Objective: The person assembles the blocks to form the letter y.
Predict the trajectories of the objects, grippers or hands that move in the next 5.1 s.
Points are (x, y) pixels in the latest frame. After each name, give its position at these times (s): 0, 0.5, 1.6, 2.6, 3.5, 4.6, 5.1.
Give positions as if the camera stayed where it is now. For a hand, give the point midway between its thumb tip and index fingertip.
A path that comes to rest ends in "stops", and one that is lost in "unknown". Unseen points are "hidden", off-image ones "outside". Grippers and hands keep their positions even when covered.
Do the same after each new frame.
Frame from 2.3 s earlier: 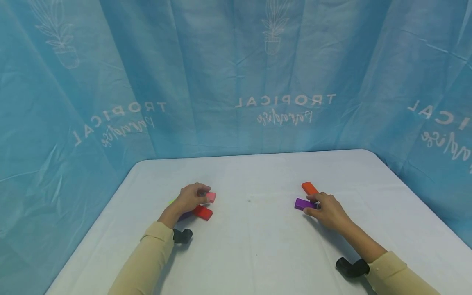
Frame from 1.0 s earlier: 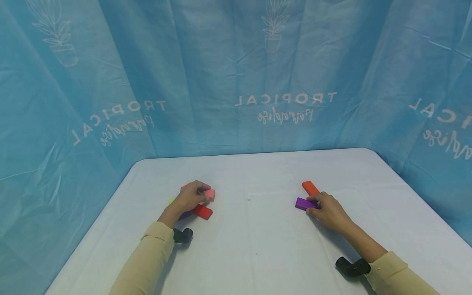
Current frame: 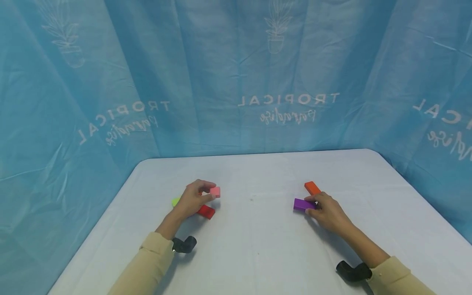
pink block: (215, 192) (223, 196) (243, 215) (255, 223) (257, 229) stops
purple block: (304, 205) (301, 207) (290, 209) (280, 214) (275, 221) stops
left hand: (210, 191) (218, 196) (238, 214) (248, 223) (251, 228) (249, 227) (248, 226)
right hand: (300, 204) (297, 206) (286, 208) (275, 213) (271, 219) (272, 216) (274, 215)

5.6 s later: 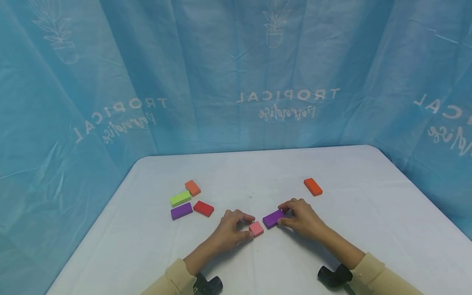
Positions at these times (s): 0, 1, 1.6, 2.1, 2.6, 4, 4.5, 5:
purple block: (274, 219) (272, 218) (270, 217) (269, 216) (267, 212) stops
left hand: (249, 227) (251, 228) (252, 228) (253, 227) (252, 223) (252, 212) (258, 210) (260, 211)
right hand: (273, 215) (270, 212) (269, 211) (267, 211) (266, 209) (271, 199) (282, 195) (293, 190)

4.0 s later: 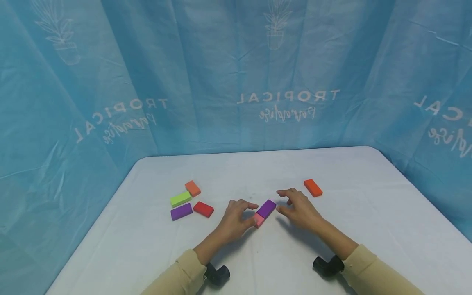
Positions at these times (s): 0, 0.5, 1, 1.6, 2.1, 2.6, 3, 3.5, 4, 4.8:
bright orange block: (313, 188) (313, 188) (313, 188) (313, 188) (311, 185) (312, 186) (312, 186) (311, 186) (305, 183) (289, 188)
right hand: (271, 200) (282, 196) (294, 191) (303, 185) (307, 183) (308, 186) (308, 187) (308, 188) (303, 184) (286, 188)

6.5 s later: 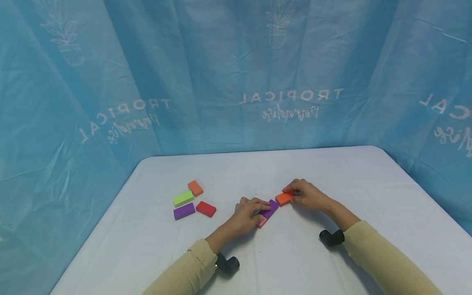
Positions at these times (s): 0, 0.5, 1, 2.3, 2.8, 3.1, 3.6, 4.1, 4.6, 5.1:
left hand: (261, 212) (261, 212) (262, 212) (262, 212) (261, 212) (262, 212) (262, 212) (261, 210) (247, 207) (233, 206)
right hand: (281, 195) (281, 192) (284, 192) (283, 193) (280, 192) (280, 193) (279, 192) (277, 193) (272, 200) (266, 204)

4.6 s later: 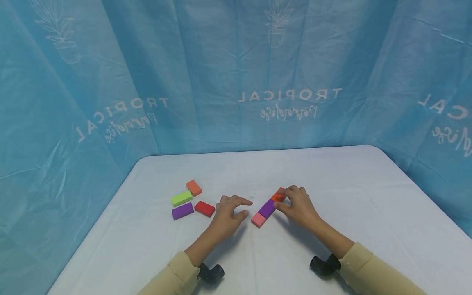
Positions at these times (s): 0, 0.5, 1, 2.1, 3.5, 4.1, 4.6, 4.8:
red block: (204, 208) (204, 208) (204, 208) (204, 208) (206, 209) (205, 208) (210, 202) (214, 202)
left hand: (245, 207) (232, 205) (228, 207) (202, 202) (197, 205) (196, 205) (201, 199) (205, 199)

